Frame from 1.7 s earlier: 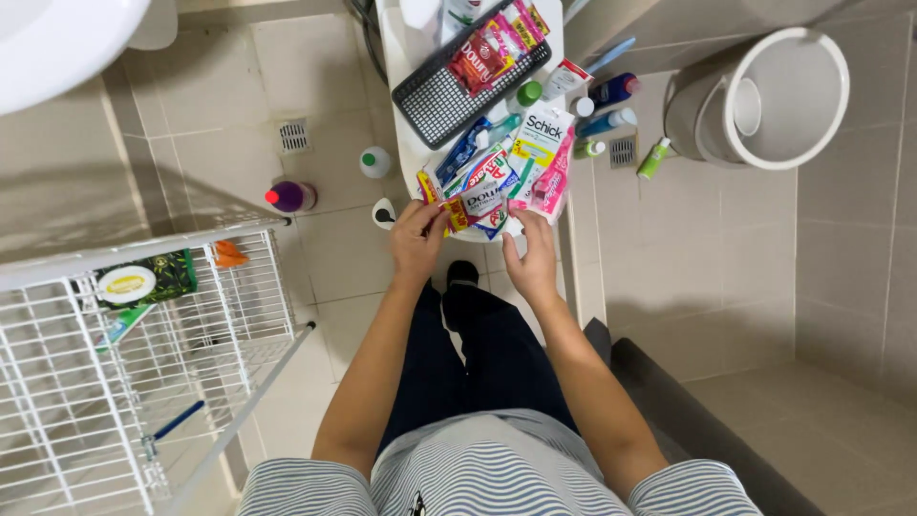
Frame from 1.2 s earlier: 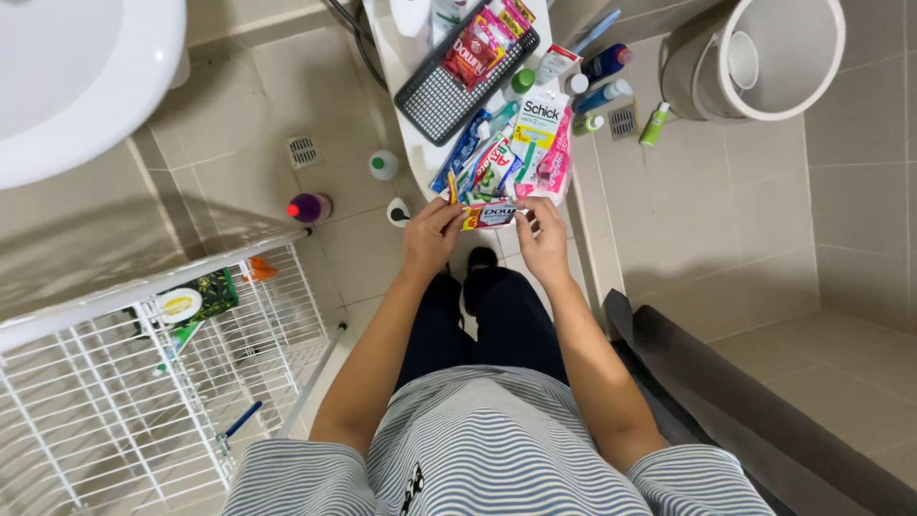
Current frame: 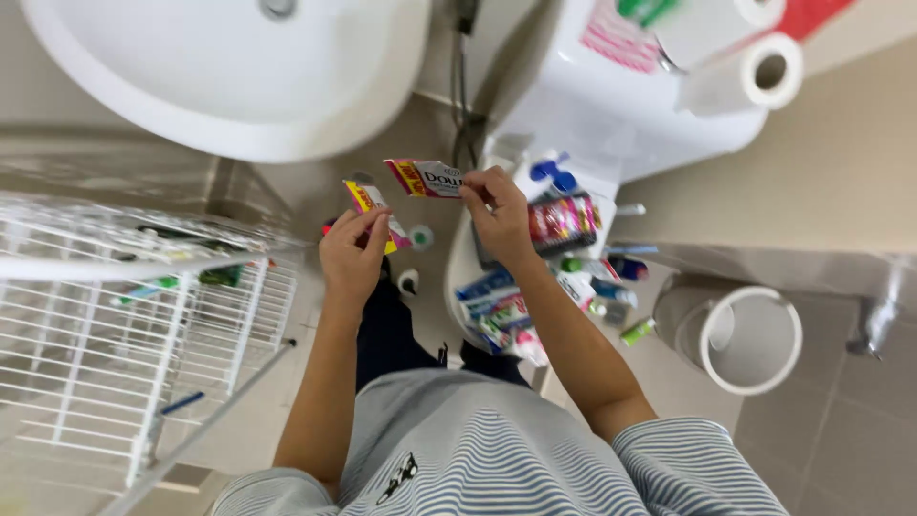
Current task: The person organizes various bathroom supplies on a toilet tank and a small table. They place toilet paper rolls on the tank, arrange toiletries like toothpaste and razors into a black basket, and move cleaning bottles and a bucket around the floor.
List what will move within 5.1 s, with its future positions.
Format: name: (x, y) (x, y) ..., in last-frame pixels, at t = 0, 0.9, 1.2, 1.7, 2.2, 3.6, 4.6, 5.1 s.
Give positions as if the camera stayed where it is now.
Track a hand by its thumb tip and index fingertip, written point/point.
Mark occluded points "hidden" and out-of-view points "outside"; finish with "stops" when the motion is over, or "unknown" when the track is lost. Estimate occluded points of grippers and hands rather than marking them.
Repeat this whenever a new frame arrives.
opened white Downy sachet: (427, 178) outside outside outside hidden hidden hidden hidden
white Downy sachet with yellow strip: (372, 212) outside outside outside (176, 40) (529, 316) (554, 241) (551, 231)
left hand: (383, 218)/(384, 209) outside outside outside (197, 41)/(206, 34) (506, 302)/(509, 289) (542, 244)/(554, 220) (523, 269)/(529, 240)
right hand: (464, 190)/(465, 184) outside outside outside (225, 57)/(218, 46) (548, 323)/(545, 321) (559, 247)/(558, 245) (552, 248)/(565, 245)

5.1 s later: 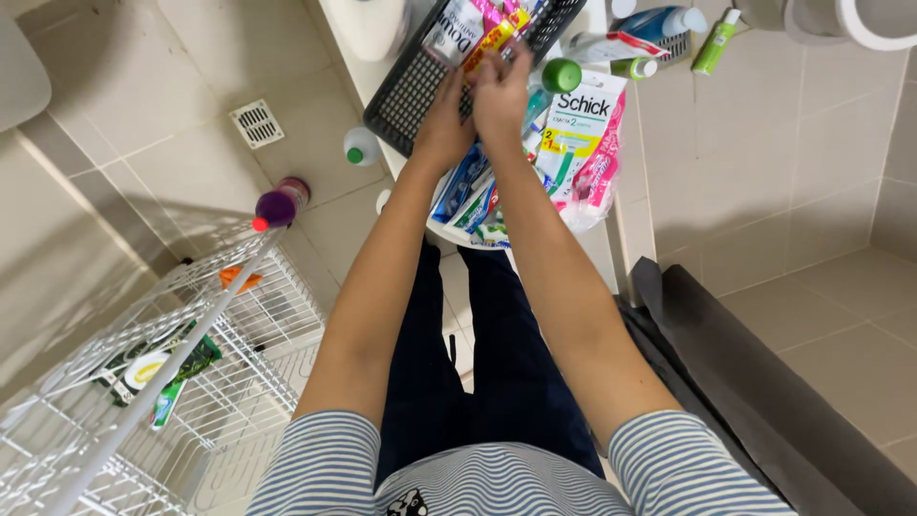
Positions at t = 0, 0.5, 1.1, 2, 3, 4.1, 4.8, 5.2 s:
white Downy sachet with yellow strip: (470, 34) (485, 38) (494, 30) (499, 58) stops
Ariel detergent sachets: (490, 215) (490, 215) (490, 215) (520, 191) (499, 229) (494, 195) (500, 194) (527, 189)
black plastic basket: (466, 60) (483, 75) (466, 79) stops
left hand: (475, 114)/(456, 66) (472, 108)/(460, 56) (478, 105)/(455, 46) (500, 224)/(506, 205) (463, 220)/(457, 214) (471, 195)/(470, 184) (478, 207)/(488, 184) (507, 187)/(510, 155)
right hand: (487, 61)/(506, 38) (443, 84)/(466, 58) (444, 67)/(469, 42) (530, 194)/(545, 166) (510, 232)/(512, 211) (502, 194)/(507, 181) (504, 211)/(507, 163) (519, 200)/(529, 180)

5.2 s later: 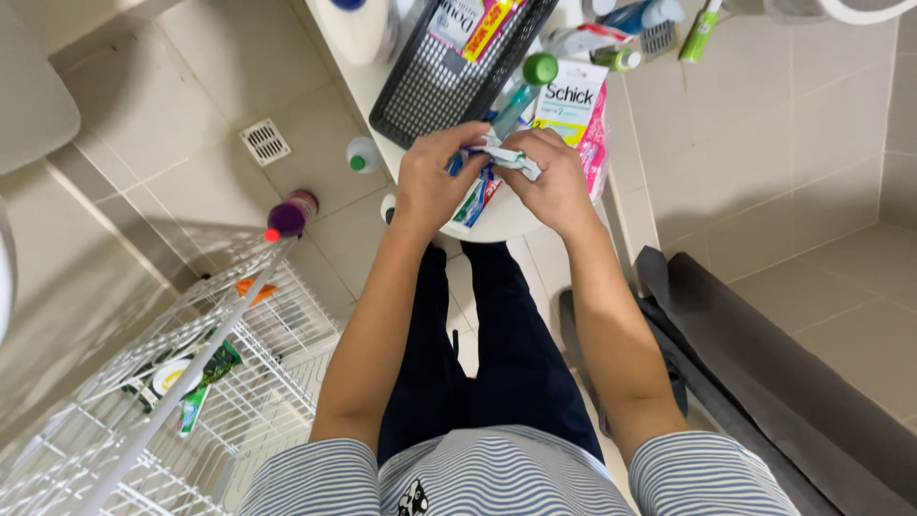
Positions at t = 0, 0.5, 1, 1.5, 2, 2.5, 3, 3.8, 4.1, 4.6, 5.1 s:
white Downy sachet with yellow strip: (468, 26) (457, 17) (461, 31) (456, 33) (455, 46) (453, 47) hidden hidden hidden (439, 14) (446, 15)
Ariel detergent sachets: (499, 156) outside outside outside outside outside outside outside outside outside outside
bunch of pink Downy sachets: hidden outside outside outside outside outside outside (448, 3) outside outside outside
left hand: (484, 159)/(483, 127) (448, 67)/(439, 50) (461, 60)/(441, 43) (462, 53)/(436, 40) (462, 56)/(435, 40) (465, 56)/(438, 39) (469, 52)/(440, 35) (465, 63)/(453, 52) (466, 57)/(452, 39) (475, 44)/(438, 26) (460, 35)/(425, 31)
right hand: (499, 172)/(505, 151) outside outside outside outside outside (475, 22)/(487, 21) (483, 25)/outside outside (471, 0)/outside (525, 7)/outside

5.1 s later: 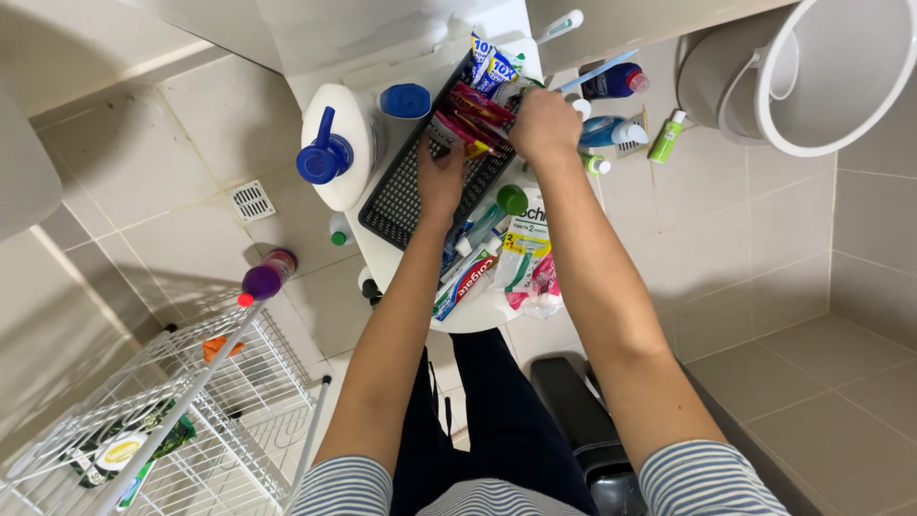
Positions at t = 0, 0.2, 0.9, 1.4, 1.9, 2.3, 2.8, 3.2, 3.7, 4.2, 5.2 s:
white Downy sachet with yellow strip: (453, 136) (453, 134) (453, 135) (456, 135) (455, 128) (468, 149) stops
bunch of pink Downy sachets: (477, 113) (469, 107) (454, 101) (469, 103) (469, 90) (480, 115) stops
small bottle with green cap: (512, 199) (512, 199) (512, 199) (512, 199) (512, 199) (512, 199) (515, 190) (520, 234) (394, 274) (368, 294) (368, 294)
white tube with red end: (552, 181) (552, 181) (552, 181) (552, 181) (552, 181) (552, 181) (552, 181) (552, 181) (552, 181) (552, 181) (521, 223)
left hand: (461, 143)/(427, 131) (458, 138)/(425, 130) (458, 144)/(425, 122) (455, 145)/(427, 122) (447, 146)/(420, 131) (455, 166)/(434, 136) (451, 176)/(438, 148) (393, 239)/(383, 216) (398, 256)/(389, 233) (424, 269)/(415, 246) (420, 268)/(433, 281)
right hand: (525, 127)/(531, 116) (505, 100)/(500, 89) (471, 102)/(472, 100) (508, 134)/(510, 126) (493, 128)/(501, 128) (528, 114)/(532, 97) (503, 205)/(526, 167) (511, 230)/(540, 205) (413, 258)/(422, 220) (435, 248)/(447, 201) (556, 238)/(550, 235)

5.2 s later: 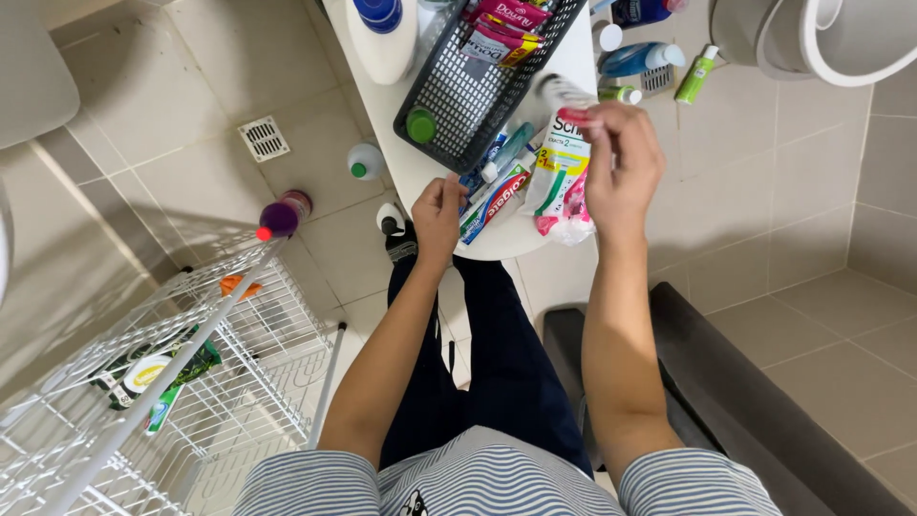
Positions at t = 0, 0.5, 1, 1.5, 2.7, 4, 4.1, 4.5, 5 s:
white tube with red end: (567, 102) (479, 145) (475, 143) (474, 124) (468, 109) stops
small teal bottle with white cap: (507, 152) (507, 152) (507, 152) (507, 152) (507, 152) (507, 167) (511, 159) (482, 145) (469, 150)
left hand: (453, 176)/(465, 194) (421, 180)/(435, 195) (443, 178)/(453, 185) (435, 179)/(444, 183) (414, 157)/(385, 134) (441, 203)/(439, 191) stops
right hand: (601, 120)/(597, 115) (509, 153)/(499, 154) (466, 154)/(478, 106) (480, 132)/(475, 117) (510, 136)/(521, 129) (538, 172)/(525, 146) (539, 171)/(533, 149) (488, 157)/(492, 129) (461, 159)/(471, 132)

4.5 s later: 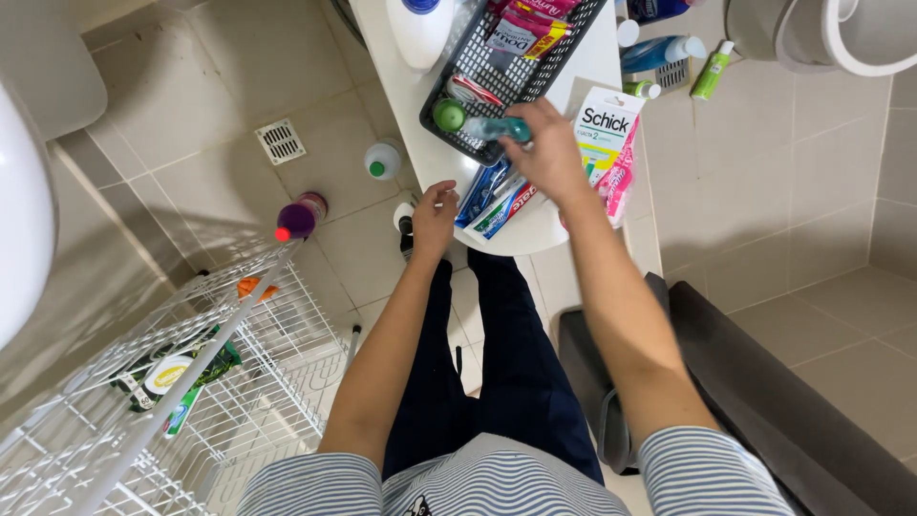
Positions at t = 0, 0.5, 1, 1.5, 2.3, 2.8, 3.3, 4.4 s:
small teal bottle with white cap: (497, 129) (484, 136) (491, 131) (521, 155) stops
small white round jar: (626, 33) (626, 33) (626, 33) (626, 33) (626, 33) (607, 61) hidden (675, 174)
left hand: (453, 194)/(454, 184) (452, 192)/(454, 182) (454, 193)/(453, 181) (523, 176)/(525, 164) (687, 61)/(687, 43) (579, 84)/(569, 84) (597, 77)/(601, 52) (629, 206)/(641, 169)
right hand: (504, 144)/(507, 115) (476, 147)/(486, 119) (481, 149)/(499, 110) (548, 160)/(566, 131) (647, 97)/(659, 79) (580, 77)/(593, 53) (593, 64)/(599, 52) (666, 190)/(718, 157)

